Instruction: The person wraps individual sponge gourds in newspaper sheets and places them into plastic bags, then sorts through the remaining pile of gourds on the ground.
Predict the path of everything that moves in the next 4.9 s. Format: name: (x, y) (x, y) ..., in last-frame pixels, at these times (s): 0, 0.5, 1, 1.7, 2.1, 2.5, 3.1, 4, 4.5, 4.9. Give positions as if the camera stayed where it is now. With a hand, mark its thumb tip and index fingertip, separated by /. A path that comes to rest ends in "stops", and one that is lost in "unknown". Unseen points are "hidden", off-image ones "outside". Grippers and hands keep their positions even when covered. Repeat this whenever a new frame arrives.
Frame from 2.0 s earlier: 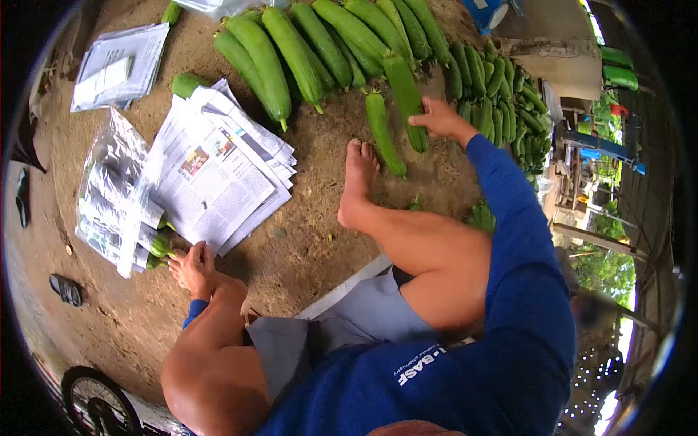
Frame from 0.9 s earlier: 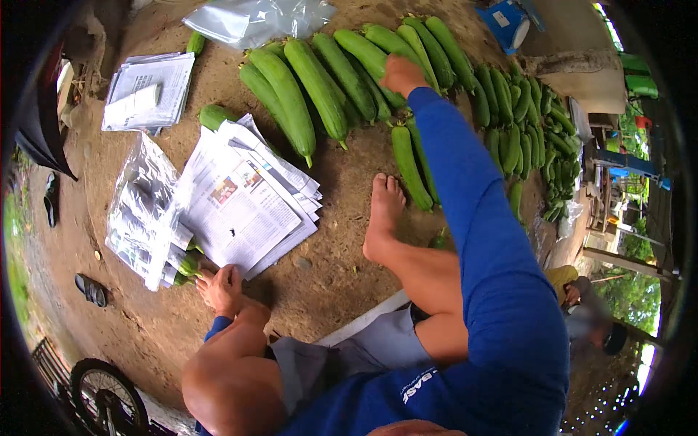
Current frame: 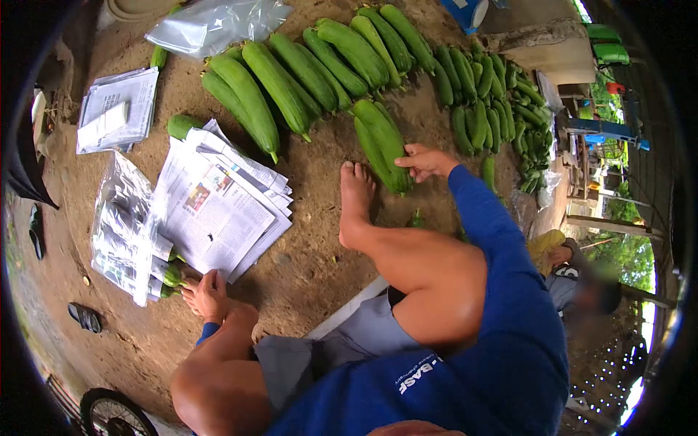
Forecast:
green sponge gourd: (354, 51) (349, 42) (364, 54) (408, 131) (410, 134) (410, 134) (410, 134) hidden hidden hidden
green sponge gourd: (335, 63) (335, 63) (335, 63) (335, 63) (335, 63) (324, 50) (382, 52) (403, 126) stops
right hand: (397, 161)/(400, 156) (365, 69)/(379, 60) (388, 78)/(396, 76) (415, 158)/(423, 149) (377, 82)/(380, 78) (335, 81)/(348, 72) (406, 91)/(415, 72) (400, 83)/(404, 73) (365, 57)/(385, 44) (372, 55)/(385, 34)

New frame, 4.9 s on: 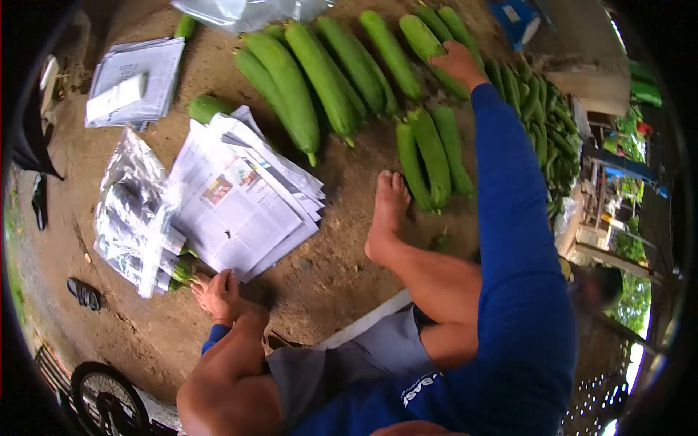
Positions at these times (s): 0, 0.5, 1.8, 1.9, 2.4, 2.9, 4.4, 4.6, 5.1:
light green sponge gourd: (432, 53) (478, 142) (486, 170) stops
green sponge gourd: (381, 78) (381, 78) (381, 78) (372, 65) (376, 52) (423, 148) (414, 156) hidden hidden
green sponge gourd: (353, 63) (353, 63) (353, 63) (353, 63) (353, 63) (353, 63) (384, 77) (407, 156) (413, 167)
right hand: (428, 60)/(444, 39) (471, 151)/(481, 134) (382, 77)/(394, 76) (384, 89)/(395, 88) (391, 76)/(395, 69) (438, 186)/(438, 165) (401, 109)/(414, 107) (427, 193)/(438, 172) (425, 208)/(440, 191)

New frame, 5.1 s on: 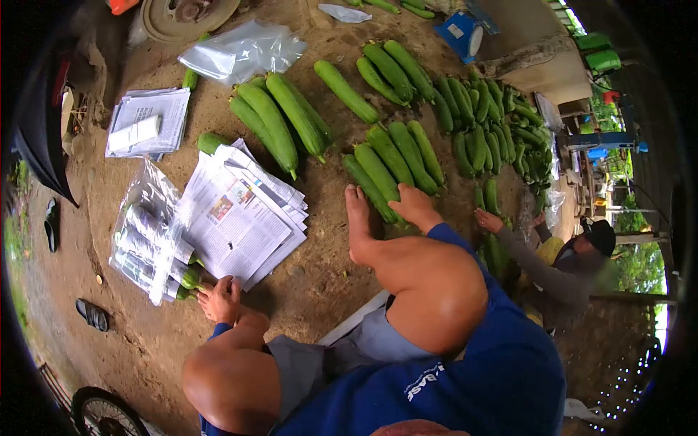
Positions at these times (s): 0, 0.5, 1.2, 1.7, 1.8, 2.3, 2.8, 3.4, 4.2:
green sponge gourd: (346, 92) (346, 92) (346, 92) (346, 92) (346, 92) (339, 90) (328, 88) (262, 174) (214, 237)
newspaper sheet: (234, 221) (234, 221) (234, 221) (234, 221) (234, 221) (234, 221) (234, 221) (234, 221) (219, 216)
left hand: (236, 283)/(230, 278) (234, 284)/(228, 279) (232, 284)/(226, 279) (234, 284)/(228, 279) (232, 285)/(225, 279) (230, 284)/(226, 281) (233, 288)/(227, 282) (245, 276)/(239, 250) (236, 263)/(216, 245)
right hand: (392, 204)/(403, 190) (389, 203)/(399, 190) (386, 203)/(398, 190) (307, 133)/(316, 126) (294, 122)/(302, 115) (355, 108)/(364, 97) (346, 116)/(354, 96) (289, 218)/(277, 209) (278, 236)/(276, 235)

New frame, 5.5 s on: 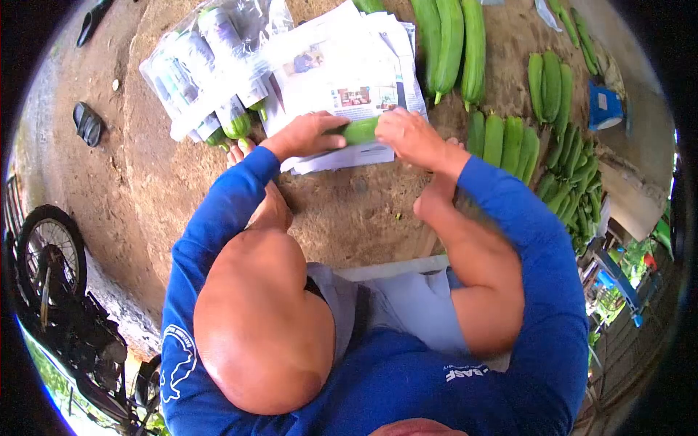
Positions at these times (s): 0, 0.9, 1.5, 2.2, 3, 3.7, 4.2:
green sponge gourd: (358, 132) (335, 110) (314, 92) (333, 118) (261, 44) (259, 32) (259, 32)
long green sponge gourd: (449, 38) (449, 38) (449, 38) (449, 38) (449, 38) (451, 36) (442, 64)
newspaper sheet: (344, 93) (338, 112) (321, 89) (335, 117) (259, 37) stops
clear plastic bag of wrapped gourds: (213, 68) (213, 68) (213, 68) (208, 58) (207, 48) (216, 52) (216, 52)
left hand: (343, 143)/(346, 123) (332, 137)/(337, 108) (333, 120)/(330, 94) (245, 67)/(238, 45) (254, 61)/(248, 52) (323, 157)/(325, 147) (355, 140)/(352, 122)
right hand: (386, 139)/(385, 137) (361, 134)/(351, 105) (388, 40)/(363, 62) (364, 153)/(362, 136) (262, 60)/(270, 47) (439, 35)/(462, 38) (443, 63)/(440, 70)

